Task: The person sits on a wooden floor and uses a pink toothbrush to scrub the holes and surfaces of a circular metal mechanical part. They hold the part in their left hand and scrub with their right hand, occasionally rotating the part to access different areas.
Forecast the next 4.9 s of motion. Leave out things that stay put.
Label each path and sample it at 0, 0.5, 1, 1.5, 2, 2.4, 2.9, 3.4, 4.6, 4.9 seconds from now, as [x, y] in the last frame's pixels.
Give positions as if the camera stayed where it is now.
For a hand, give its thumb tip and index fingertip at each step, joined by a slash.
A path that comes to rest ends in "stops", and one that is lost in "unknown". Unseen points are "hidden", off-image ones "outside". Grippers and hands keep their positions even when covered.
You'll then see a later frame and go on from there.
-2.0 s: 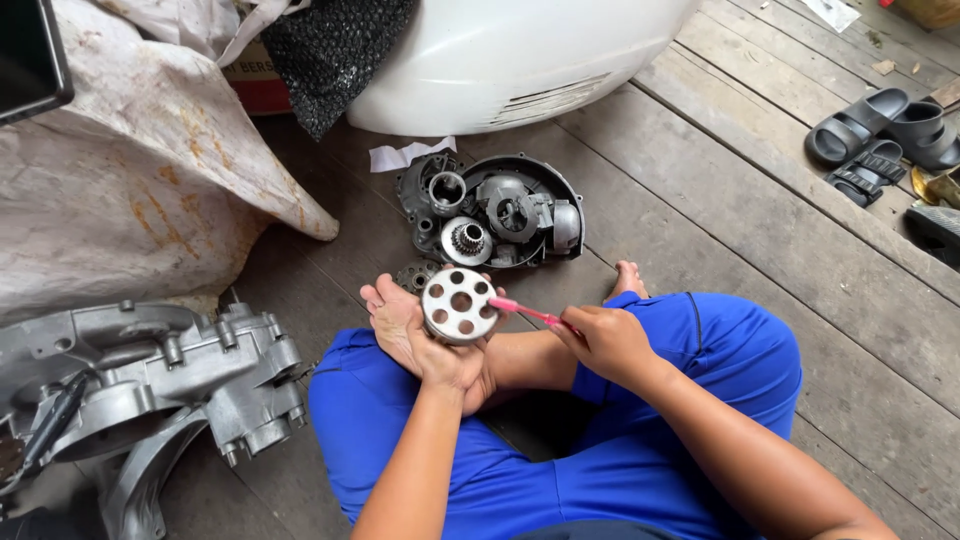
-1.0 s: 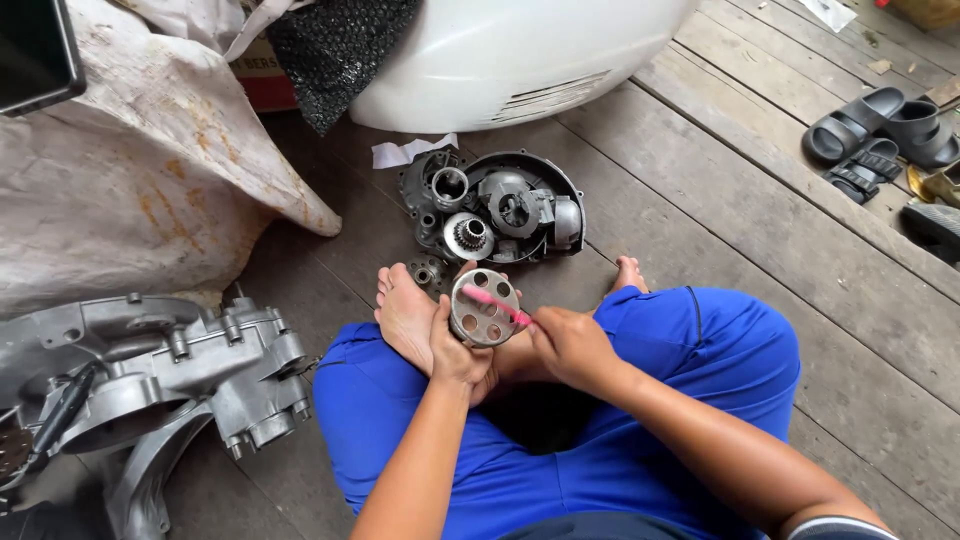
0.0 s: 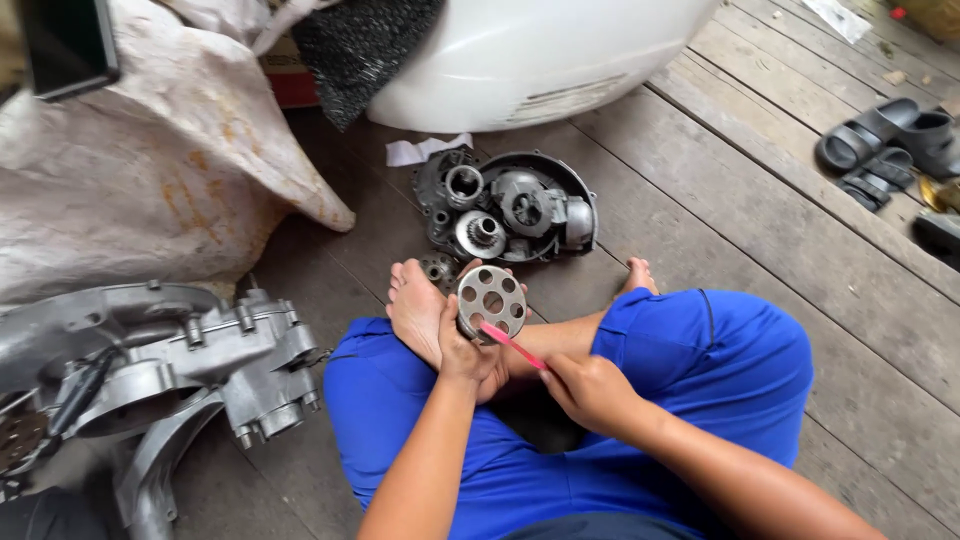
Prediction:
pink toothbrush: [522, 351] [525, 316] [543, 303] [539, 327] [538, 345] [540, 328] [538, 341] [513, 338] [542, 324] [541, 318]
left hand: [449, 278]/[479, 265] [468, 295]/[492, 268] [459, 269]/[491, 271] [449, 294]/[476, 268] [441, 293]/[470, 265] [443, 294]/[470, 262] [439, 295]/[469, 265] [462, 280]/[492, 271] [462, 277]/[490, 267] [463, 283]/[506, 274]
right hand: [545, 373]/[552, 375] [548, 341]/[552, 341] [560, 330]/[570, 336] [559, 350]/[570, 360] [557, 370]/[570, 377] [557, 358]/[570, 365] [561, 369]/[573, 376] [532, 361]/[543, 365] [562, 348]/[568, 357] [563, 340]/[572, 348]

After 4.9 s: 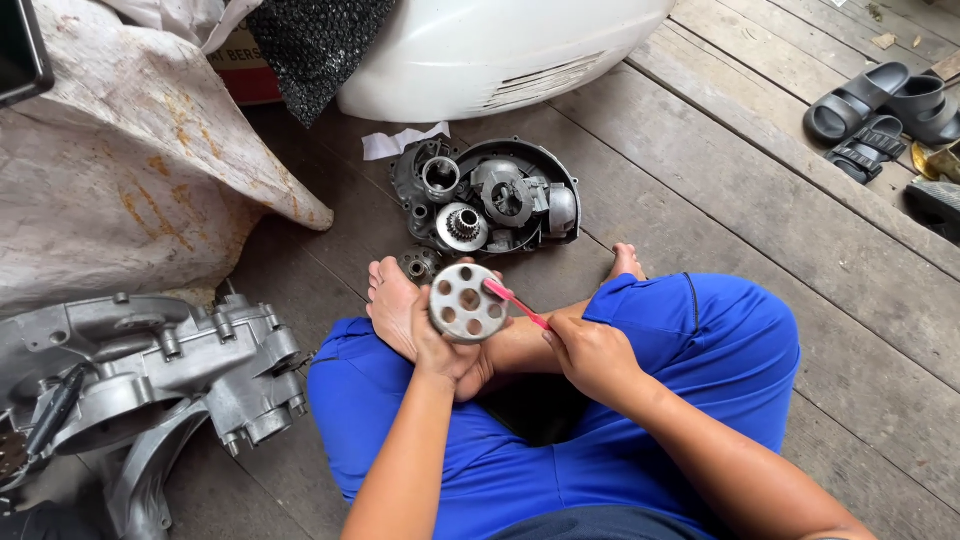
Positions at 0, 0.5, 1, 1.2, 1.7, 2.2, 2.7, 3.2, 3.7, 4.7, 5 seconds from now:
round metal part with holes: [468, 301] [490, 311] [492, 312] [491, 312] [485, 306] [486, 311] [480, 309] [487, 308] [475, 309] [484, 305] [463, 302]
pink toothbrush: [526, 310] [519, 307] [505, 345] [515, 320] [502, 329] [508, 318] [531, 294] [505, 315] [525, 298] [508, 341] [516, 332]
left hand: [442, 279]/[488, 267] [458, 268]/[492, 270] [455, 272]/[493, 271] [458, 266]/[492, 274] [451, 292]/[480, 262] [452, 278]/[480, 269] [433, 294]/[469, 263] [443, 262]/[475, 266] [439, 302]/[464, 265] [438, 295]/[473, 255] [413, 298]/[451, 257]
right hand: [549, 332]/[558, 340] [542, 331]/[551, 331] [528, 358]/[539, 353] [543, 343]/[550, 339] [523, 349]/[539, 350] [531, 340]/[539, 337] [553, 315]/[560, 321] [529, 335]/[536, 335] [543, 323]/[556, 326] [529, 358]/[540, 358] [536, 357]/[547, 357]

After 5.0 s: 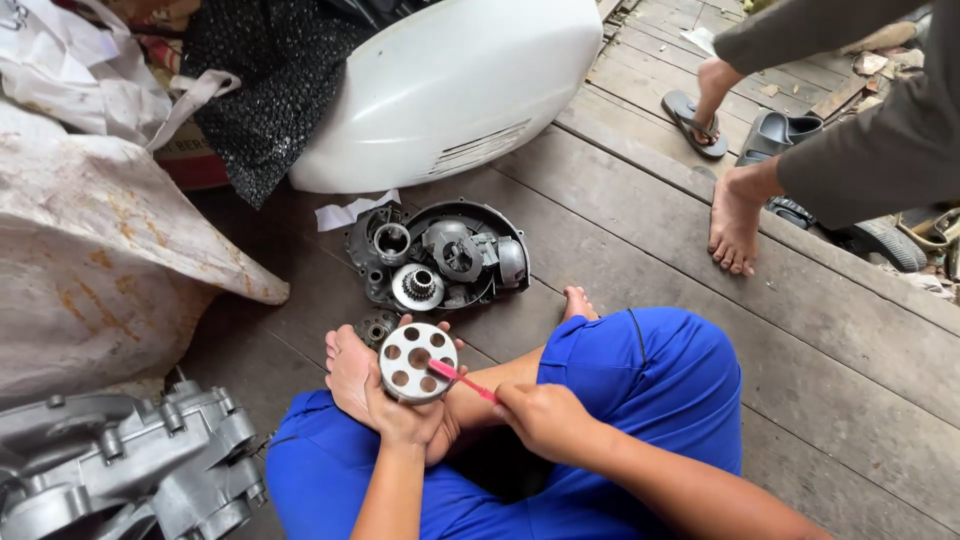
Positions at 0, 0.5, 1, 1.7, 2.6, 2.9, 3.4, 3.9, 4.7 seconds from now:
round metal part with holes: [418, 361] [429, 365] [434, 361] [427, 355] [441, 358] [427, 350] [445, 361] [428, 362] [490, 393]
pink toothbrush: [474, 386] [462, 390] [464, 365] [469, 396] [462, 382] [476, 395] [467, 369] [487, 352] [515, 334]
left hand: [368, 364]/[404, 318] [387, 359]/[421, 318] [384, 349]/[424, 326] [384, 343]/[414, 321] [398, 334]/[434, 329] [380, 348]/[416, 322] [405, 332]/[440, 326] [382, 344]/[415, 325] [248, 501]/[235, 509]
right hand: [496, 408]/[508, 407] [486, 407]/[500, 409] [490, 390]/[499, 387] [494, 415]/[509, 416] [485, 404]/[497, 401] [500, 415]/[514, 413] [489, 391]/[499, 391] [508, 376]/[517, 378] [505, 373]/[497, 359]

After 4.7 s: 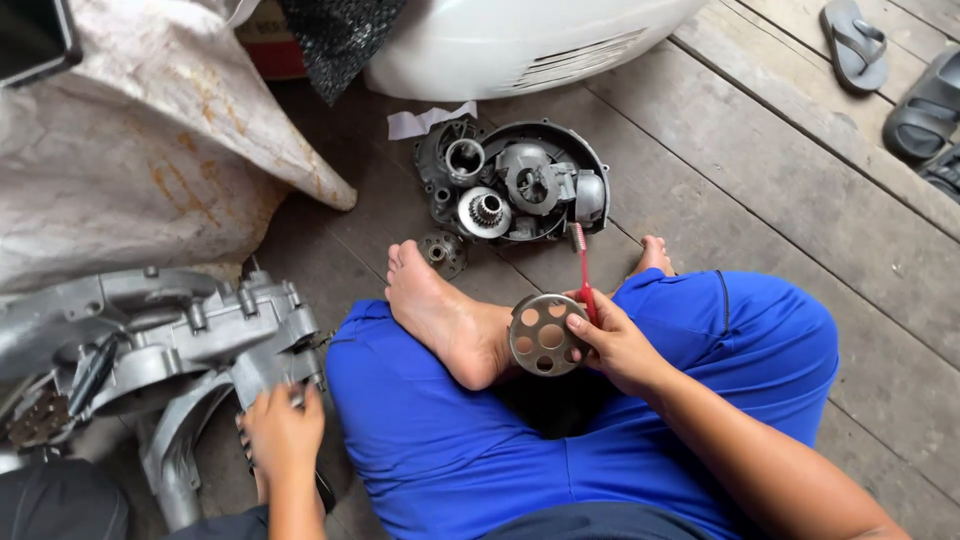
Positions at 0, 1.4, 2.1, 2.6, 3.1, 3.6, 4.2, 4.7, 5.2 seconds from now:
round metal part with holes: [547, 334] [559, 293] [526, 286] [524, 289] [528, 291] [525, 287] [522, 284] [525, 284] [531, 289]
pink toothbrush: [585, 279] [590, 254] [559, 283] [553, 294] [562, 284] [570, 310] [588, 299] [591, 294] [581, 309]
left hand: [309, 388]/[298, 392] [524, 270]/[557, 239] [484, 261]/[524, 254] [481, 246]/[523, 259] [488, 259]/[526, 258] [485, 264]/[524, 262] [471, 266]/[524, 255] [479, 264]/[525, 255] [488, 268]/[525, 261]
right hand: [567, 318]/[560, 302] [583, 287]/[590, 253] [581, 310]/[560, 278] [580, 322]/[553, 290] [587, 314]/[565, 283] [594, 335]/[569, 308] [615, 326]/[591, 301] [621, 322]/[597, 298] [613, 330]/[587, 307]

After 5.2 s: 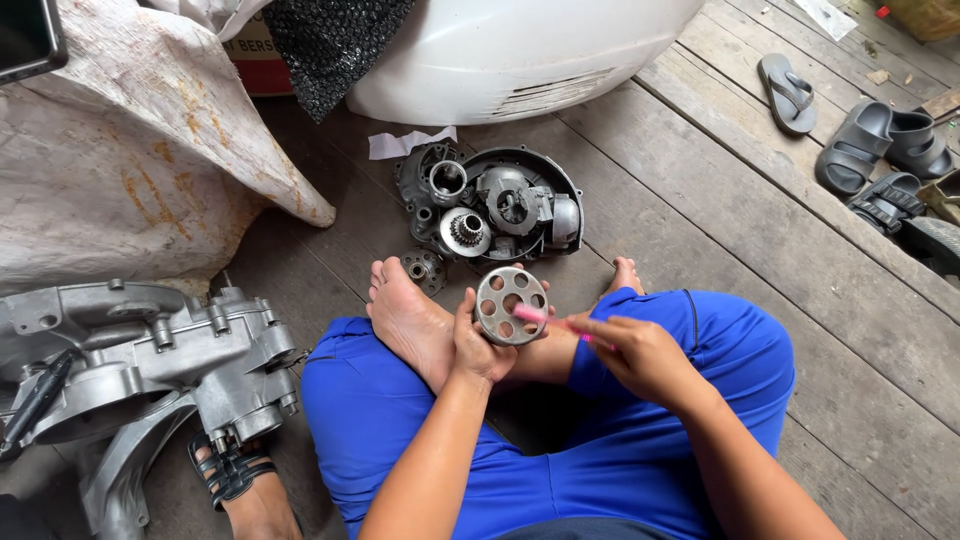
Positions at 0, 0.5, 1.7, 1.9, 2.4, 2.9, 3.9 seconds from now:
round metal part with holes: [511, 305] [501, 310] [488, 307] [491, 308] [486, 304] [483, 312] [496, 314]
pink toothbrush: [559, 324] [555, 343] [546, 329] [557, 313] [554, 323] [556, 308] [564, 302]
left hand: [470, 283]/[505, 277] [454, 287]/[496, 278] [441, 281]/[487, 275] [445, 275]/[488, 280] [440, 284]/[485, 280] [438, 281]/[476, 284] [455, 292]/[511, 278]
right hand: [590, 344]/[565, 321] [582, 356]/[557, 341] [575, 343]/[558, 330] [593, 329]/[571, 315] [582, 339]/[567, 327] [584, 324]/[571, 313] [592, 312]/[582, 301]

